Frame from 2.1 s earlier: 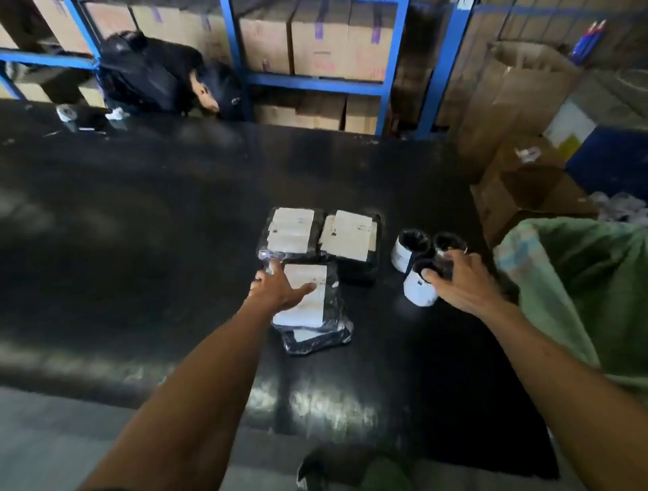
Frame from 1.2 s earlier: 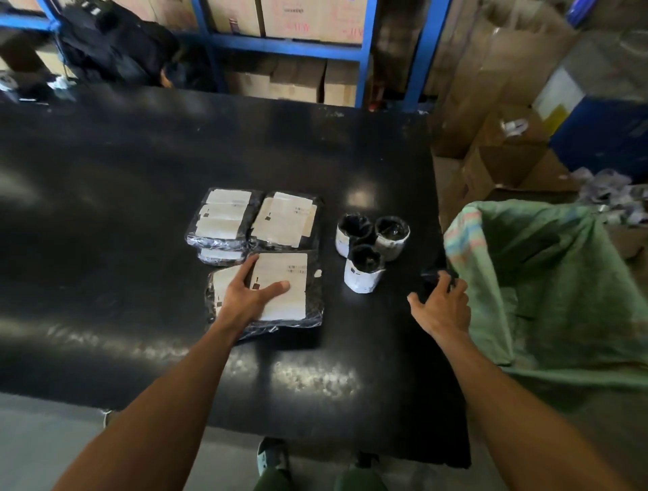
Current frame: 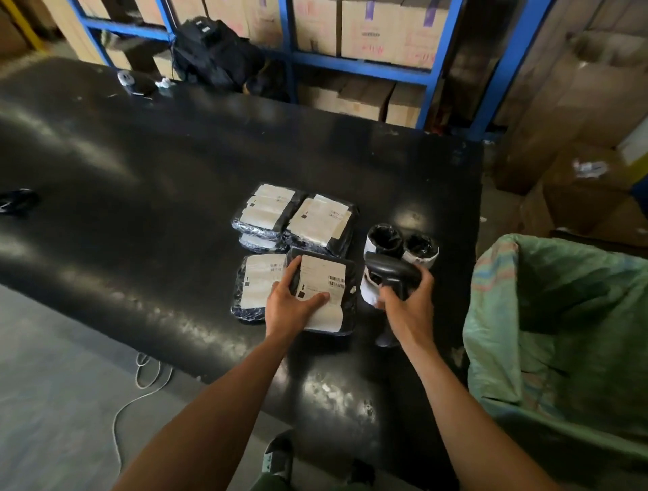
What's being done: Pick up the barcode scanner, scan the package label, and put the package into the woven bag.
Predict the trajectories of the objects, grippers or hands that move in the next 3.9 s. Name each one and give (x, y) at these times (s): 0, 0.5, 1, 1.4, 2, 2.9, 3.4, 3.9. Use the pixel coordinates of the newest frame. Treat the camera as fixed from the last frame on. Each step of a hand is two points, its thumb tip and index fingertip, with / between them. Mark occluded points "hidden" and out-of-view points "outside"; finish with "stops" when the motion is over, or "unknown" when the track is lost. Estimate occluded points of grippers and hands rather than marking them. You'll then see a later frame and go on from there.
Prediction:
black handheld barcode scanner: (394, 281) (326, 270) (308, 272) (338, 292) (324, 339) (332, 328) (336, 321) (336, 321)
black wrapped package with white label: (321, 293) (268, 278) (254, 281) (256, 277) (241, 279) (494, 286) (566, 328) (507, 328)
left hand: (330, 296)/(300, 258) (278, 279)/(245, 245) (264, 282)/(235, 247) (267, 276)/(241, 243) (249, 278)/(227, 244) (490, 274)/(474, 236) (556, 279)/(526, 243) (501, 280)/(511, 236)
right hand: (386, 293)/(411, 265) (312, 261)/(324, 246) (291, 265)/(304, 253) (322, 296)/(343, 272) (309, 330)/(337, 322) (524, 282)/(539, 274) (599, 320)/(608, 317) (523, 314)/(534, 314)

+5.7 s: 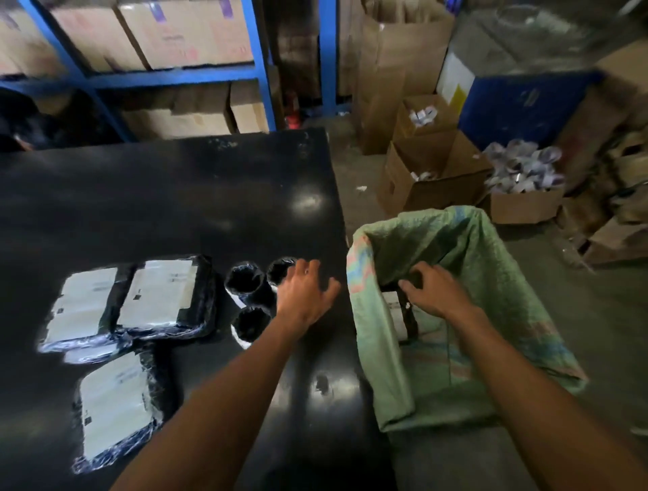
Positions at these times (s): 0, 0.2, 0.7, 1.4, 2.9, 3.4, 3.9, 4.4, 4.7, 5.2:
black handheld barcode scanner: hidden (235, 422) (235, 422) (233, 419) (161, 383) (216, 411) (211, 408) stops
black wrapped package with white label: (119, 407) (119, 407) (119, 407) (118, 409) (49, 429) (44, 434) (173, 361) (416, 276) (435, 321) (406, 363)
left hand: (334, 280)/(317, 266) (271, 293)/(255, 284) (118, 383)/(86, 372) (125, 417)/(86, 374) (73, 425)/(9, 390) (66, 431)/(6, 391) (186, 370)/(148, 311) (369, 248)/(344, 234) (402, 251)/(371, 233) (392, 254)/(366, 236)
right hand: (400, 282)/(412, 274) (349, 276)/(362, 264) (193, 390)/(219, 362) (189, 435)/(206, 401) (104, 401)/(125, 370) (178, 425)/(212, 395) (190, 309)/(218, 287) (439, 255)/(444, 246) (450, 298)/(452, 292) (414, 339)/(419, 331)

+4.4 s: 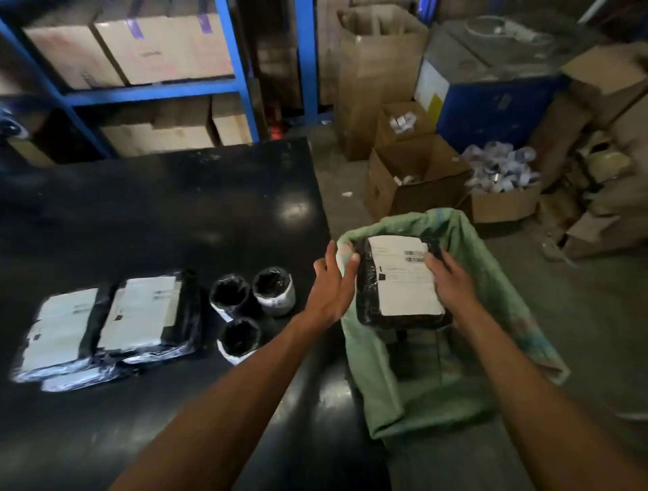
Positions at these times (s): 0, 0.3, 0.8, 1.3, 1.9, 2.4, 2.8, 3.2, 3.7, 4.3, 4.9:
black handheld barcode scanner: (203, 425) (203, 425) (203, 425) (203, 425) (203, 425) (203, 425) (203, 425) (203, 425) (207, 437) (213, 392) (188, 325)
black wrapped package with white label: (402, 280) (423, 324) (398, 367) (398, 369) (396, 369) (400, 376) stops
black wrapped package with layered white labels: (150, 314) (150, 314) (150, 314) (150, 314) (150, 314) (150, 314) (150, 314) (150, 314) (152, 309) (152, 318) (147, 335)
left hand: (355, 255)/(331, 243) (387, 257)/(357, 241) (378, 260)/(352, 244) (375, 260)/(347, 249) (375, 270)/(347, 253) (370, 269)/(346, 249) (271, 280)/(262, 277) (136, 299)/(111, 294) (155, 324)/(107, 298) (160, 338)/(110, 280) (152, 358)/(117, 302)
right hand: (422, 259)/(427, 250) (436, 300)/(438, 295) (404, 343)/(409, 335) (393, 408)/(375, 345) (379, 400)/(371, 353) (391, 356)/(399, 335) (369, 294)/(391, 290) (225, 317)/(250, 295) (163, 427)/(207, 375) (184, 404)/(187, 388) (148, 316)/(171, 304)

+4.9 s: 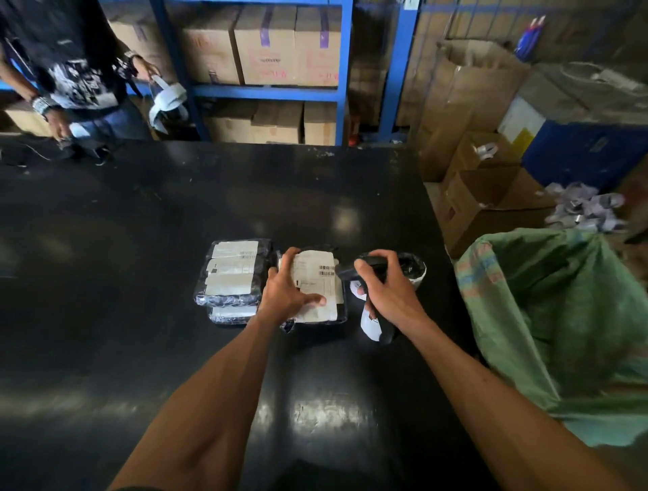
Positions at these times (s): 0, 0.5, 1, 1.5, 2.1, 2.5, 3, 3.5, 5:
black handheld barcode scanner: (373, 279) (374, 280) (355, 330) (342, 366) stops
black wrapped package with layered white labels: (315, 286) (312, 295) (272, 286) (244, 314) (443, 276) (564, 296) (529, 317) (477, 315) (526, 305)
left hand: (328, 304)/(302, 253) (325, 311)/(304, 257) (286, 298)/(247, 257) (261, 324)/(216, 281) (451, 271)/(425, 236) (550, 252)/(505, 237) (504, 268)/(485, 232) (484, 269)/(477, 230) (442, 244)/(429, 228)
right hand: (356, 262)/(367, 258) (356, 266)/(368, 263) (341, 326)/(352, 303) (329, 361)/(344, 338) (466, 250)/(480, 237) (605, 284)/(621, 273) (551, 298)/(559, 288) (479, 307)/(497, 292) (517, 261)/(525, 256)

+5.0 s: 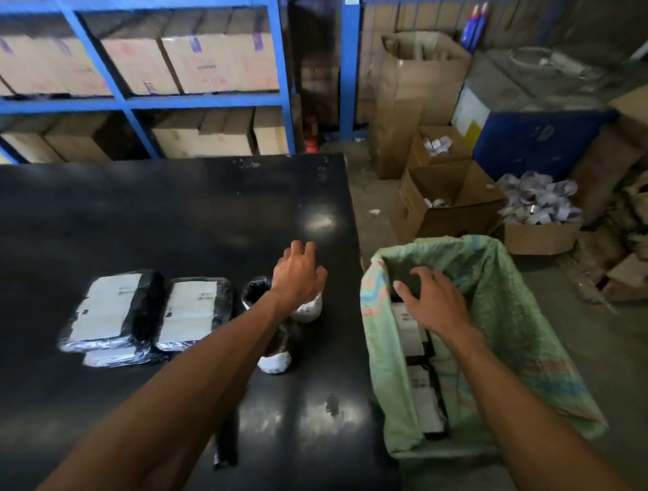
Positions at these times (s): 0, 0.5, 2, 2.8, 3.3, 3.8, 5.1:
black handheld barcode scanner: (227, 430) (227, 430) (239, 342) (222, 312) (207, 321) (203, 351) hidden
black wrapped package with white label: (193, 314) (193, 314) (188, 316) (178, 324) (163, 334) (91, 344) (292, 344)
left hand: (321, 268)/(311, 250) (186, 317)/(172, 298) (194, 329)/(166, 262) (183, 339)/(163, 289) (173, 347)/(148, 291) (113, 350)/(63, 308) (292, 361)/(264, 280)
right hand: (398, 282)/(414, 273) (244, 320)/(262, 299) (224, 342)/(228, 322) (200, 298)/(218, 290) (179, 307)/(200, 296) (188, 348)/(210, 324) (319, 308)/(336, 286)

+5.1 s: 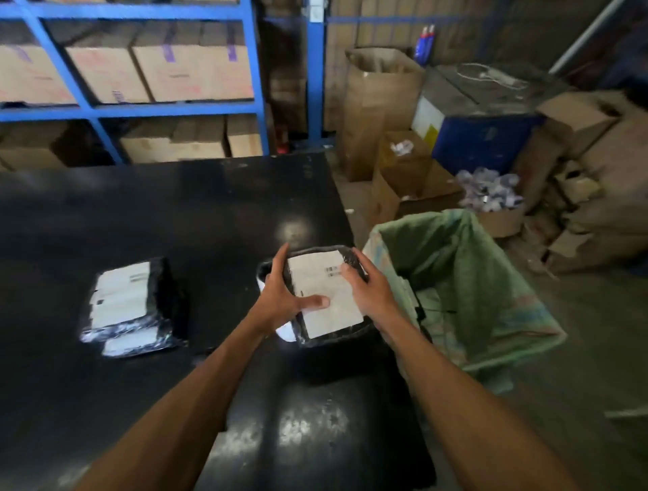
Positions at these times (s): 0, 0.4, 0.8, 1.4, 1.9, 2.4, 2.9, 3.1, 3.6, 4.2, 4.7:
black handheld barcode scanner: hidden (214, 370) (214, 370) (214, 370) (214, 370) (214, 370) (214, 370) (214, 370) (214, 370) (208, 376) (217, 355)
black wrapped package with white label: (326, 294) (461, 283) (448, 333) (423, 346) (422, 348) (422, 348) (433, 347) (433, 347) hidden hidden hidden
black wrapped package with white label: (125, 298) (125, 298) (125, 298) (125, 298) (125, 298) (125, 298) (125, 298) (125, 298) (125, 298) (136, 294) (140, 295)
left hand: (327, 308)/(291, 247) (414, 261)/(387, 246) (416, 275)/(392, 257) (419, 273)/(390, 251) (412, 283)/(384, 256) (410, 288)/(384, 257) (387, 288)/(370, 276) (337, 281)/(325, 268) (174, 303)/(161, 295) (126, 299)/(84, 291) (139, 292)/(96, 263)
right hand: (342, 265)/(351, 250) (478, 265)/(483, 257) (446, 307)/(448, 305) (414, 345)/(433, 321) (426, 382)/(401, 333) (415, 372)/(402, 329) (424, 288)/(433, 291) (392, 263)/(402, 264) (234, 284)/(252, 276) (179, 375)/(213, 340) (200, 351)/(206, 331)

